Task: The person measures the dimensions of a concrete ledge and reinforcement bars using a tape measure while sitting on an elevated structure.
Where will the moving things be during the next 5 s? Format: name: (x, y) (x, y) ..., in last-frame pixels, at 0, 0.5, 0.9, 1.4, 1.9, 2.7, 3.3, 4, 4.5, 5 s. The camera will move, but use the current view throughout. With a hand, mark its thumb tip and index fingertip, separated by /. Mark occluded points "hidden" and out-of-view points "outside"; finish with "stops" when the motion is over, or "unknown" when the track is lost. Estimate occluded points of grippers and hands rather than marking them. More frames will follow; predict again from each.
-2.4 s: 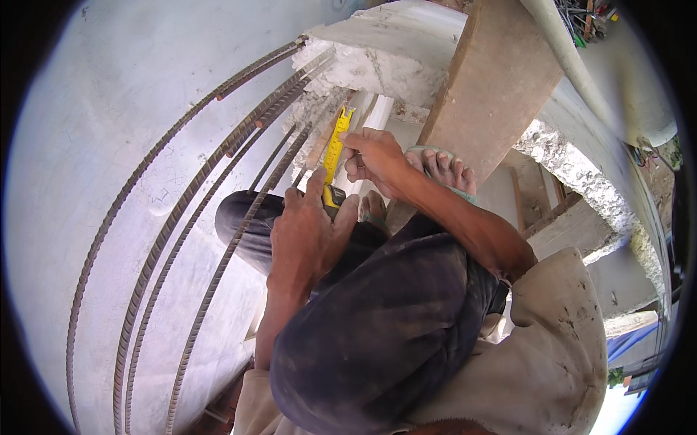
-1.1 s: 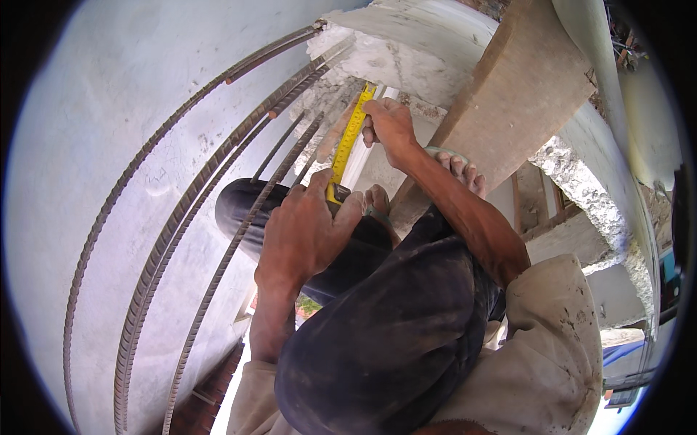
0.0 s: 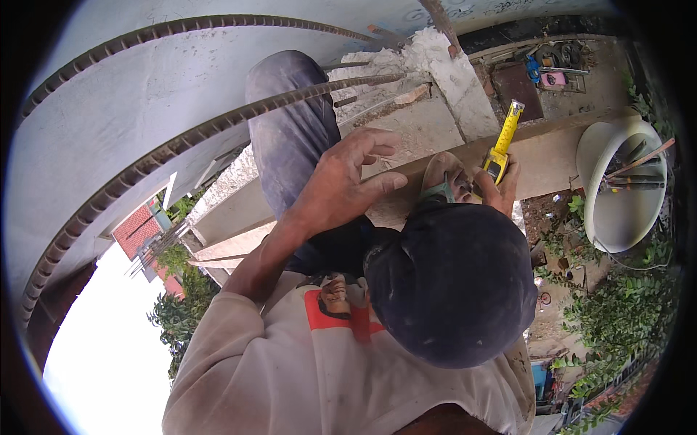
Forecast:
yellow and black tape measure: (495, 165) (456, 160) stops
left hand: (406, 189)/(394, 140) (340, 92)/(324, 10) (420, 126)/(352, 43) (220, 159)/(242, 87) (355, 129)/(334, 110) (351, 126)/(342, 115) (356, 128)/(349, 127) stops
right hand: (474, 169)/(492, 150) (516, 157)/(551, 156) unknown

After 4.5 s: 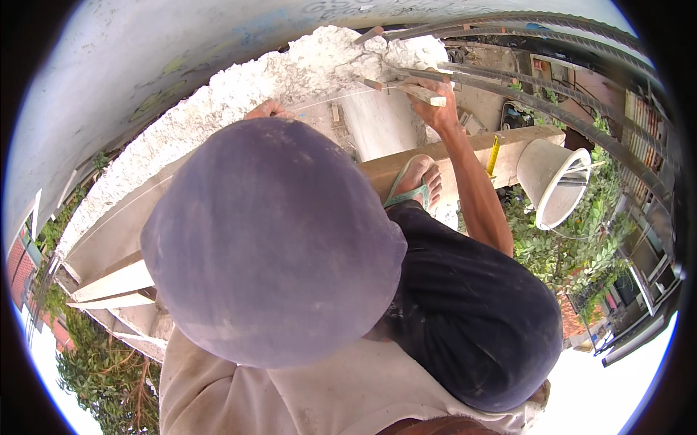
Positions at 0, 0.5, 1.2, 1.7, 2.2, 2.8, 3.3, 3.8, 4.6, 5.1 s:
yellow and black tape measure: (491, 172) (491, 172) (491, 172) (491, 172) (496, 180) (490, 161) (479, 176) (423, 146) (404, 139) (394, 138)
left hand: (287, 114)/(282, 117) (284, 115)/(278, 118) (281, 109)/(273, 114) (282, 123)/(270, 118) (298, 15)/(300, 11) (648, 298)/(627, 161) (530, 174)/(490, 66) (428, 171)/(389, 126) (433, 159)/(407, 107) (418, 157)/(392, 107)
right hand: (410, 95)/(404, 79) (402, 90)/(397, 79) (391, 90)/(395, 81) (400, 96)/(402, 76) (472, 155)/(499, 142) (453, 168)/(477, 163) (446, 150)/(425, 135) (422, 136)/(386, 141) (388, 91)/(374, 93) (384, 91)/(373, 94)

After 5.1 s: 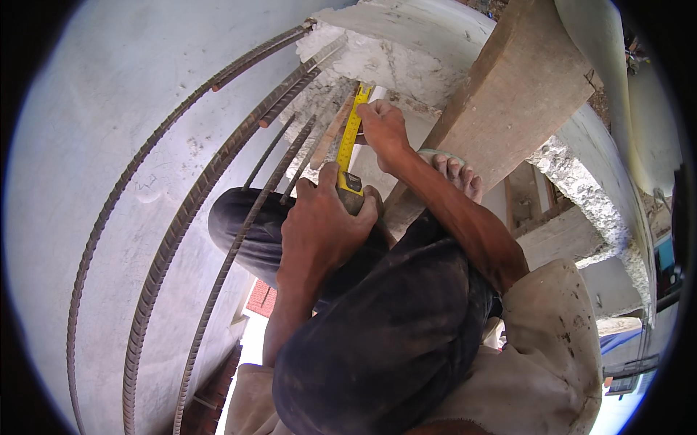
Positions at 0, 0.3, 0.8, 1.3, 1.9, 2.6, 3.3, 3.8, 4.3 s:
yellow and black tape measure: (350, 189) (349, 190) (381, 193) (501, 156) (527, 128) (523, 133) stops
left hand: (367, 201)/(328, 169) (367, 201)/(328, 170) (407, 224)/(357, 160) (398, 193)/(374, 148) (400, 175)/(379, 142) (356, 125)/(343, 113) (341, 119)/(343, 117) (341, 115)/(346, 116) (347, 113)/(346, 111)
right hand: (359, 105)/(357, 116) (358, 105)/(357, 114) (368, 154)/(366, 148) (486, 173)/(511, 123) (510, 130)/(557, 94) (439, 114)/(448, 69) (365, 87)/(353, 87) (363, 94)/(353, 89) (361, 98)/(345, 85)

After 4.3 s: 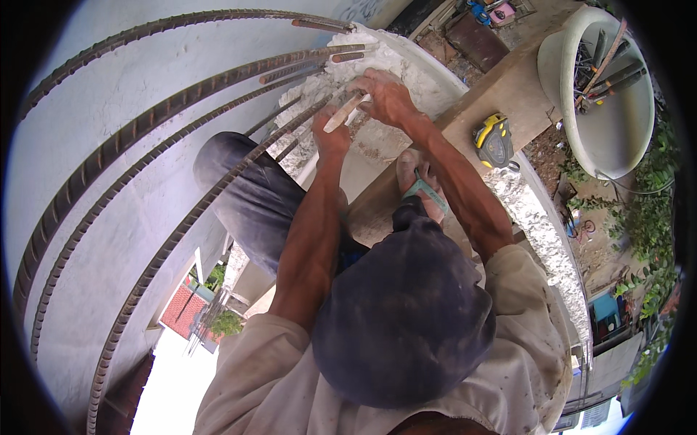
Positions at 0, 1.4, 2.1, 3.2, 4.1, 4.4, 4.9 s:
yellow and black tape measure: (493, 141) (362, 185) (286, 267) (285, 240) (283, 239) (326, 172) (339, 114)
left hand: (339, 116)/(338, 113) (375, 197)/(354, 169) (289, 274)/(283, 229) (306, 222)/(284, 209) (287, 247)/(270, 193) (343, 177)/(305, 137) (382, 117)/(326, 107)
right hand: (359, 103)/(352, 87) (378, 175)/(373, 168) (383, 100)/(379, 106) (348, 113)/(346, 131) (397, 69)/(391, 85) (357, 89)/(352, 108) (400, 68)/(404, 78)

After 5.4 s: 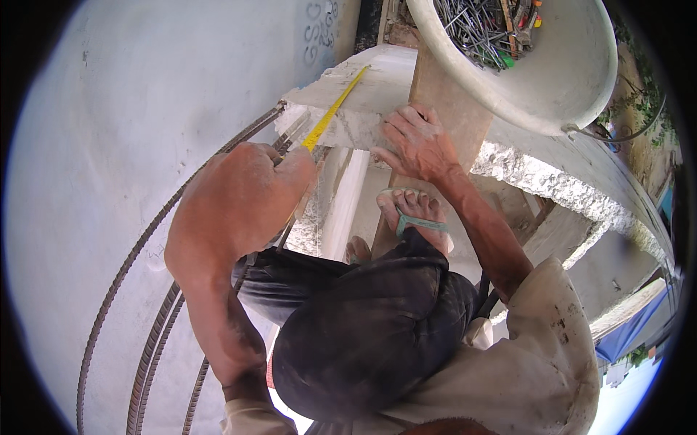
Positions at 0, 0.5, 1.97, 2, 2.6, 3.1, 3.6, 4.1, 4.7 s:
yellow and black tape measure: (305, 150) (282, 209) (276, 188) (276, 188) (277, 189) (270, 177) (340, 222) (338, 180) (322, 180)
left hand: (297, 155)/(271, 185) (311, 149)/(278, 178) (291, 160)/(268, 179) (291, 160)/(268, 179) (290, 160)/(267, 180) (282, 173)/(267, 173) (338, 226)/(342, 204) (334, 186)/(331, 164) (320, 180)/(317, 153)
right hand: (384, 147)/(391, 130) (388, 142)/(395, 133) (395, 139)/(399, 137) (395, 139)/(399, 137) (395, 139)/(401, 136) (395, 138)/(401, 136) (385, 128)/(388, 117) (300, 119)/(306, 125) (297, 167)/(306, 159)

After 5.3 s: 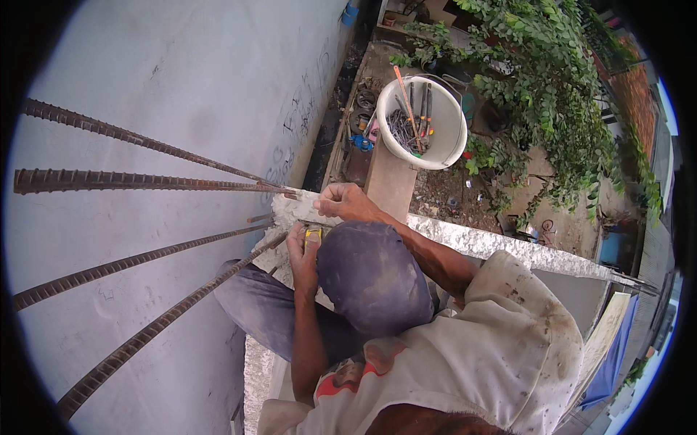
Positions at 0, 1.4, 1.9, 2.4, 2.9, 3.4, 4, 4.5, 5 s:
yellow and black tape measure: (313, 236) (309, 230) (326, 279) outside (461, 427) outside outside outside outside
left hand: (312, 235)/(300, 223) (317, 225)/(305, 221) (326, 273)/(324, 274) outside outside/(440, 425) outside outside outside outside
right hand: (317, 203)/(322, 207) (100, 282)/(48, 201) (148, 232)/(141, 229) (208, 244)/(174, 224) (197, 236)/(187, 173) (201, 163)/(222, 152) (228, 132)/(225, 115) (206, 130)/(205, 112) (197, 235)/(197, 222)

